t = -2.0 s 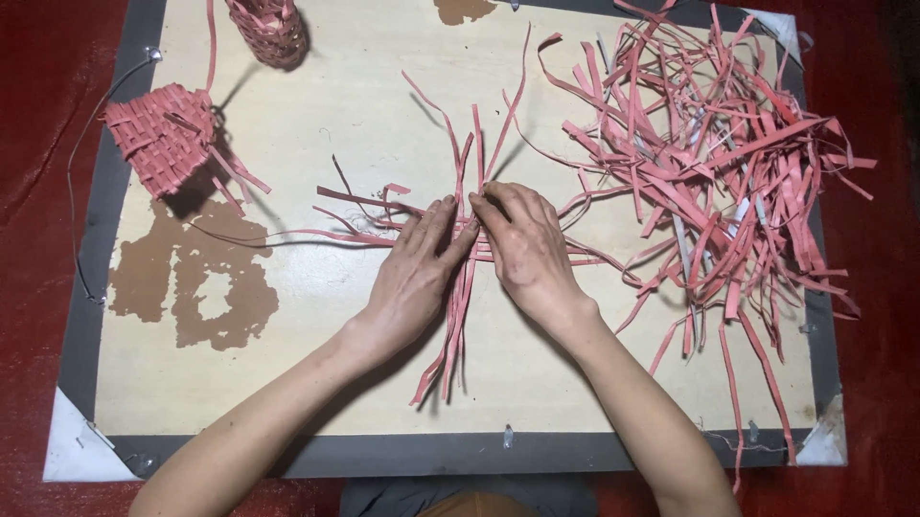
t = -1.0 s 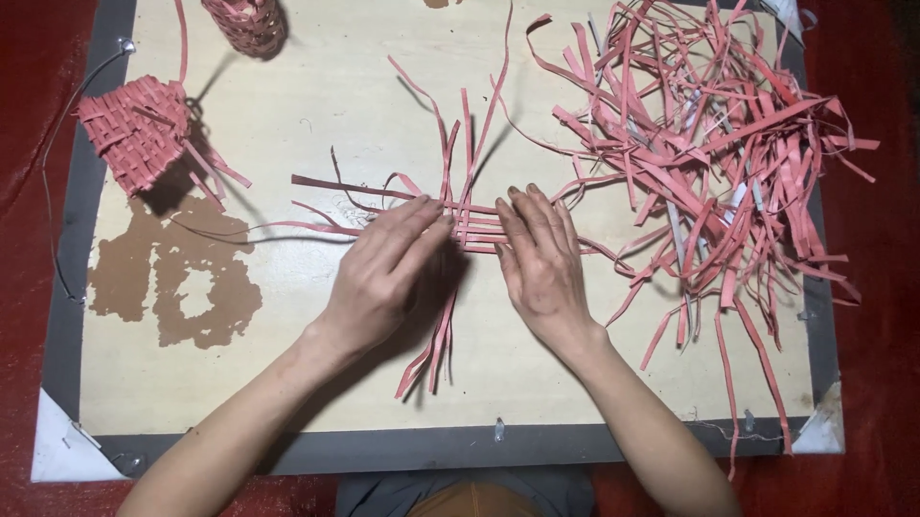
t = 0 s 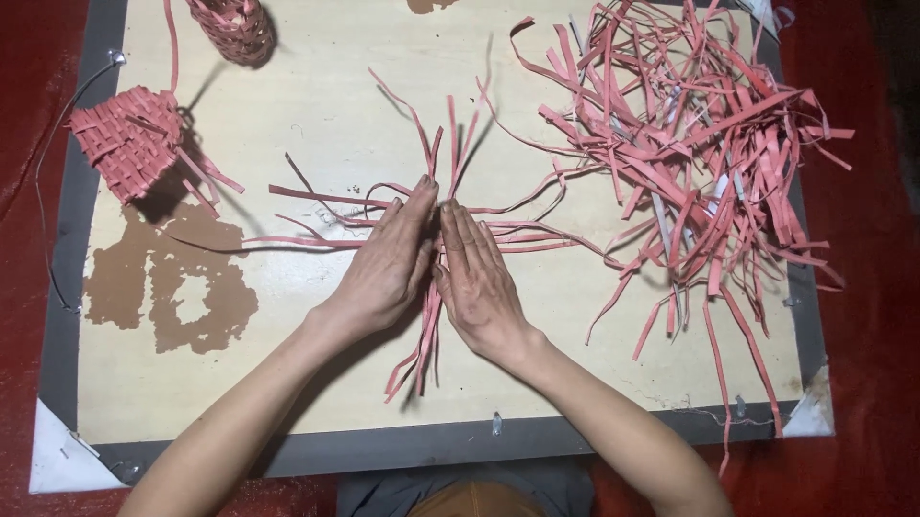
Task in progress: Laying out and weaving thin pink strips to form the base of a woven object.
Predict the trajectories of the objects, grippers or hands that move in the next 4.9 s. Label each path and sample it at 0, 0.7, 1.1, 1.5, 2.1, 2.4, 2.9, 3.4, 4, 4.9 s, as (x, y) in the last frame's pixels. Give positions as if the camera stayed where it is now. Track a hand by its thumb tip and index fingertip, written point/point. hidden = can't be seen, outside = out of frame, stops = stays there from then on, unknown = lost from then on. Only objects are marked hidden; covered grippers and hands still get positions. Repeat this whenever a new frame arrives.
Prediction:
left hand: (426, 248)/(432, 190) (420, 235)/(431, 211) (415, 236)/(428, 216) (422, 244)/(428, 216) (402, 255)/(425, 216) (405, 254)/(426, 217) (402, 249)/(427, 220) (400, 250)/(423, 229) (406, 243)/(419, 235) (400, 242)/(423, 222)
right hand: (437, 267)/(444, 211) (442, 275)/(437, 225) (439, 275)/(437, 225) (438, 274)/(437, 225) (436, 274)/(437, 226) (445, 260)/(442, 224) (450, 256)/(445, 225) (455, 255)/(454, 227) (459, 254)/(460, 242) (460, 252)/(456, 220)

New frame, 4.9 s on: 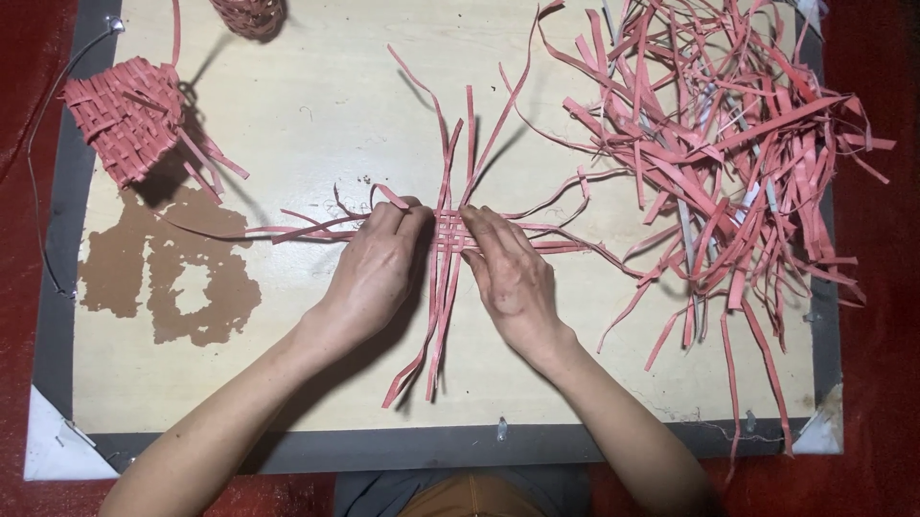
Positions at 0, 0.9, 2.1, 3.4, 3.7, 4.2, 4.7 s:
left hand: (403, 241)/(427, 220) (406, 239)/(432, 221) (401, 242)/(432, 214) (415, 270)/(425, 260) (418, 284)/(443, 274) (419, 292)/(453, 271) (421, 267)/(446, 248)
right hand: (465, 253)/(462, 219) (464, 253)/(471, 228) (464, 255)/(468, 216) (462, 253)/(444, 218) stops

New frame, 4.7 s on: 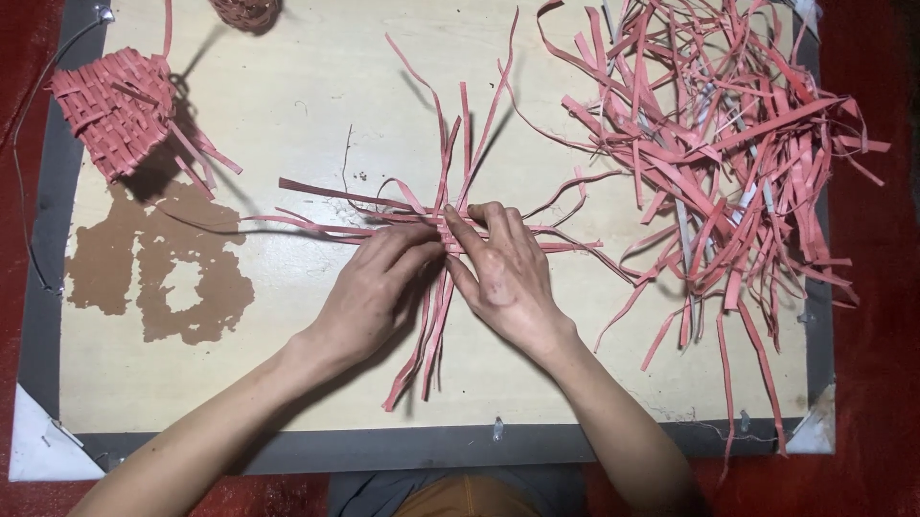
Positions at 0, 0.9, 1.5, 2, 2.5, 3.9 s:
left hand: (420, 270)/(445, 251) (403, 265)/(443, 236) (418, 262)/(450, 243) (441, 238)/(439, 234) (448, 232)/(437, 231) (417, 281)/(431, 253)
right hand: (452, 263)/(448, 218) (451, 266)/(449, 214) (455, 271)/(449, 216) (471, 259)/(454, 222) (471, 260)/(454, 223) (480, 252)/(463, 216)

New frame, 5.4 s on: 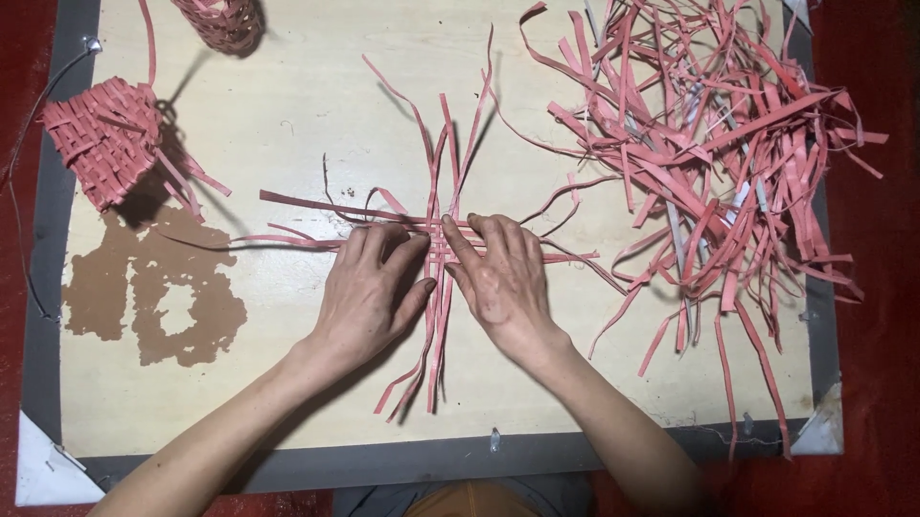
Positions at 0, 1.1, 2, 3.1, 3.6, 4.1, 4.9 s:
left hand: (429, 283)/(424, 245) (434, 285)/(429, 241) (424, 274)/(430, 240) (427, 248)/(446, 217) (425, 217)/(437, 193) (432, 180)/(429, 178) (419, 176)/(434, 164)
right hand: (449, 268)/(446, 227) (452, 265)/(448, 235) (460, 285)/(435, 263) (454, 282)/(436, 262) (462, 279)/(435, 256) (464, 283)/(434, 260) (464, 287)/(429, 260)

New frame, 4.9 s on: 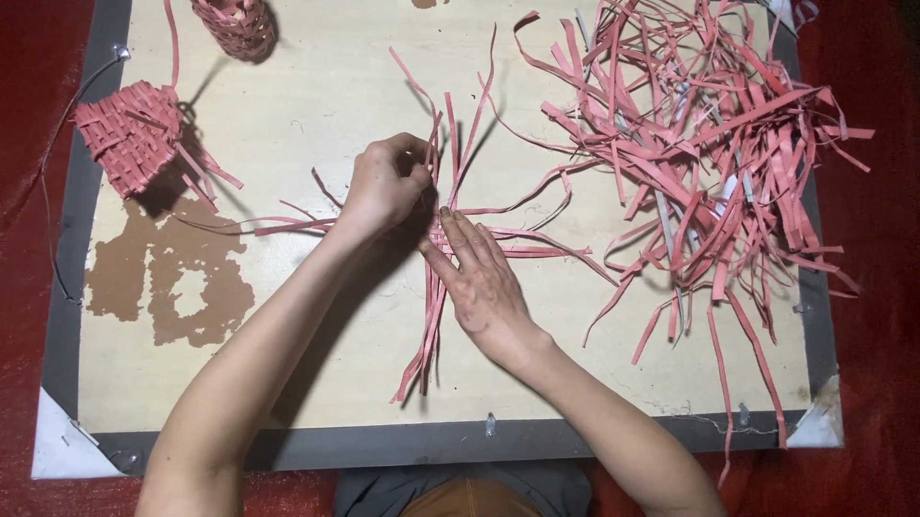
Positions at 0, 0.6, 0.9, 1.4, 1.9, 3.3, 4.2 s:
left hand: (417, 169)/(431, 158) (440, 165)/(446, 159) (436, 164)/(443, 153) (433, 152)/(431, 100) (469, 164)/(444, 156) (442, 170)/(434, 167) (487, 185)/(485, 184)

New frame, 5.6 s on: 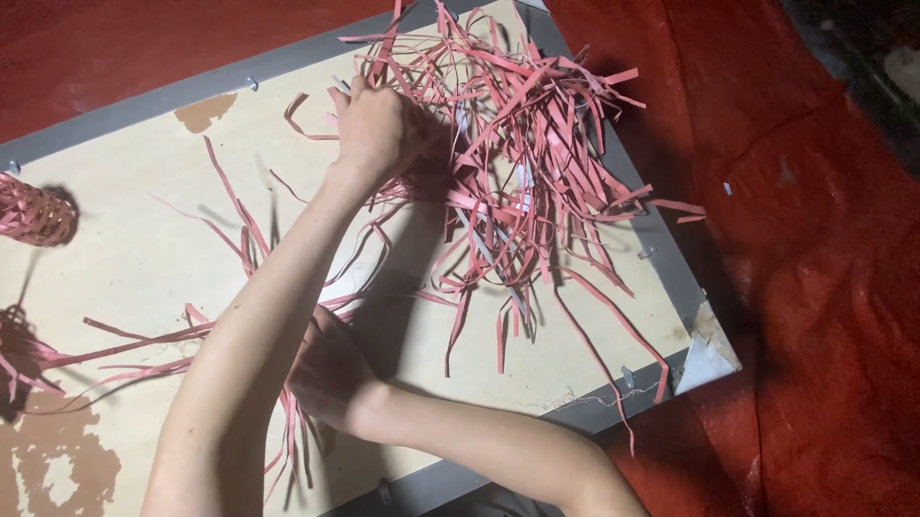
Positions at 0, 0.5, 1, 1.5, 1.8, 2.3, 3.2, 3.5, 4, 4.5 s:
woven base of crossed pink strips: (280, 330) (275, 325) (263, 326) (277, 321) (272, 326) (280, 325) (270, 320) (268, 324) stops
wide pink strip: (384, 55) (377, 62) (308, 65) (382, 55) (380, 61) (380, 61) hidden hidden hidden hidden
long thin pink strip: hidden hidden hidden hidden hidden (468, 179) (90, 304) (232, 336) (184, 255) (189, 254)
left hand: (436, 131)/(414, 135) (380, 84)/(381, 89) (313, 67)/(323, 41) (426, 128)/(407, 108) (524, 193)/(517, 184) (471, 168)/(463, 173) (66, 336)/(81, 297) (202, 351)/(218, 333) (176, 274)/(197, 264) (190, 268)/(212, 258)
right hand: (310, 360)/(302, 376) (293, 364)/(259, 337) (293, 361)/(255, 338) (293, 373)/(276, 357) (280, 367)/(268, 326) (308, 375)/(310, 377) (294, 351)/(248, 332) (279, 366)/(267, 352) (298, 361)/(249, 346) (301, 362)/(250, 345)

